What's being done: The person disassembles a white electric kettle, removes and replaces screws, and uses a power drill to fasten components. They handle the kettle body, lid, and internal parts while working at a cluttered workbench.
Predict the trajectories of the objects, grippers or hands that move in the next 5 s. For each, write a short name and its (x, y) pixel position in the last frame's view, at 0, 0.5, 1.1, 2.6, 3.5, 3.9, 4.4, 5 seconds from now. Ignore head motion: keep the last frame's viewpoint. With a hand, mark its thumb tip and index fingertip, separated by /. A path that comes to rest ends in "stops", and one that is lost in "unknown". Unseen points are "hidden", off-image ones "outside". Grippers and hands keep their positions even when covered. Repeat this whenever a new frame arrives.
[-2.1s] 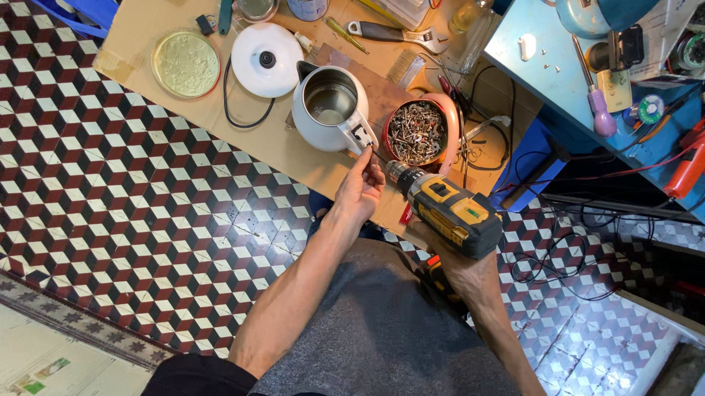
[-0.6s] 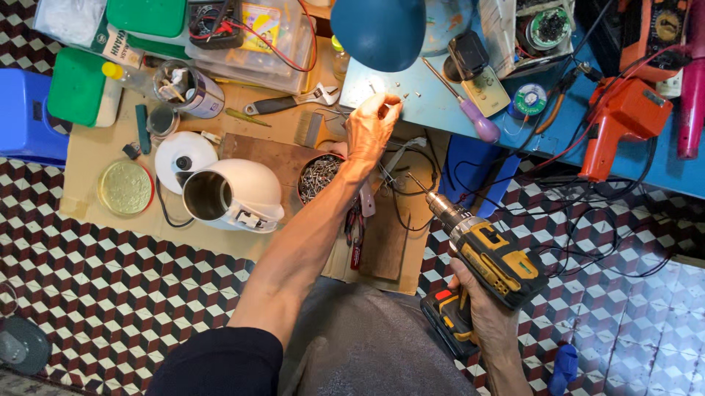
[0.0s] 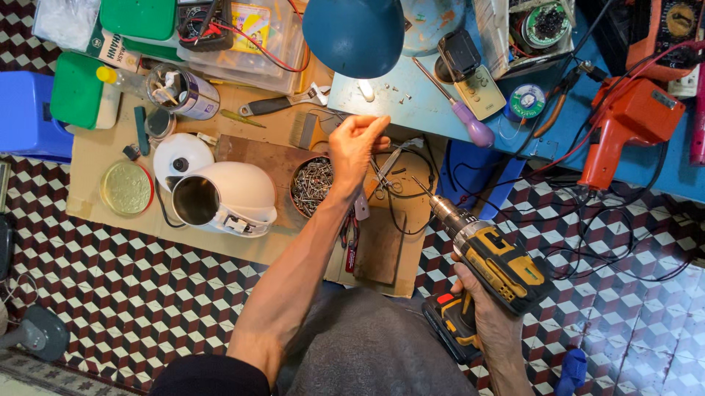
yellow and black cordless drill: (498, 262) (465, 243) (413, 242) (275, 312) (260, 297) (245, 298) (244, 278) (230, 282)
white electric kettle body: (226, 199) (226, 199) (226, 199) (226, 199) (226, 199) (226, 199) (194, 197) (207, 189)
small metal screw: (384, 119) (373, 149) (327, 158) (235, 230) (241, 227) (240, 227) hidden hidden
left hand: (384, 119)/(380, 118) (354, 138)/(368, 135) (314, 155)/(332, 153) (231, 237)/(244, 228) (236, 232)/(247, 224) (237, 233)/(248, 224) (177, 225)/(165, 205) (208, 217)/(201, 196)
right hand: (462, 274)/(466, 258) (428, 257)/(430, 246) (382, 261)/(388, 249) (257, 331)/(261, 305) (239, 318)/(250, 293) (223, 321)/(233, 294) (223, 302)/(237, 277) (204, 310)/(225, 282)

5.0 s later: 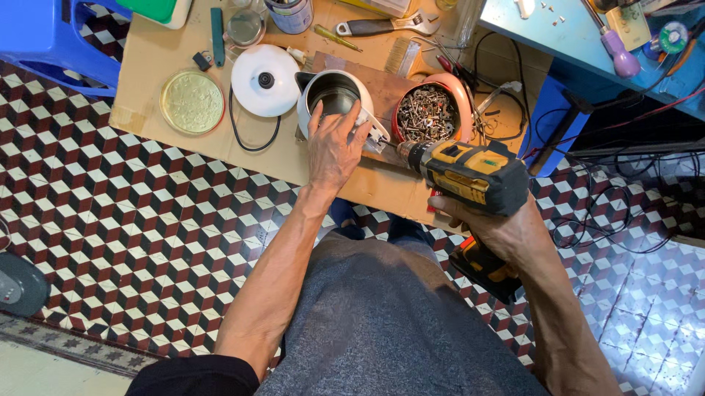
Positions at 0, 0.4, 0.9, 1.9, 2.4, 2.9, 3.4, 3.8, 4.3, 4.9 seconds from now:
yellow and black cordless drill: (468, 173) (476, 167) (475, 168) (477, 172) (477, 171) (476, 170) (473, 170) (474, 171) (554, 197) (564, 211)
right hand: (434, 203)/(440, 179) (439, 200)/(442, 166) (438, 200)/(443, 170) (437, 202)/(443, 183) (437, 201)/(440, 182) (436, 202)/(439, 174) (436, 206)/(437, 180) (437, 207)/(435, 182) (497, 215)/(506, 190) (539, 205)/(531, 197)

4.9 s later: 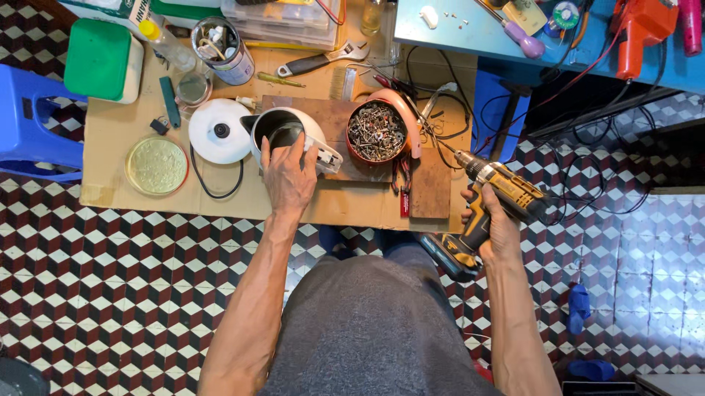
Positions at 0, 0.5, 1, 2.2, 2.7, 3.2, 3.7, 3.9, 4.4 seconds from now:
yellow and black cordless drill: (504, 190) (467, 154) (448, 160) stops
white electric kettle body: (289, 140) (294, 145) (295, 151) (278, 148) (274, 146) (277, 146) (278, 150) stops
pink curved kettle handle cover: (410, 119) (410, 119) (408, 125) (322, 168) (313, 166) (318, 166) (374, 141) (380, 142) (380, 142)
small white plastic switch piece: (428, 17) (428, 17) (428, 17) (428, 17) (428, 17) (428, 17) (428, 17) (428, 17) (408, 41)
left hand: (317, 151)/(303, 135) (324, 163)/(300, 144) (318, 166)/(296, 152) (291, 160)/(295, 148) (299, 159)/(298, 141) (294, 160)/(294, 142) (316, 165)/(296, 149) (303, 161)/(295, 148) (294, 171)/(295, 157)
right hand: (486, 190)/(481, 185) (456, 147)/(441, 151) (418, 159)/(427, 169) (344, 197)/(350, 178) (335, 192)/(341, 173) (339, 188)/(344, 174) (374, 169)/(383, 159) (410, 98)/(417, 92) (402, 47)/(415, 51)

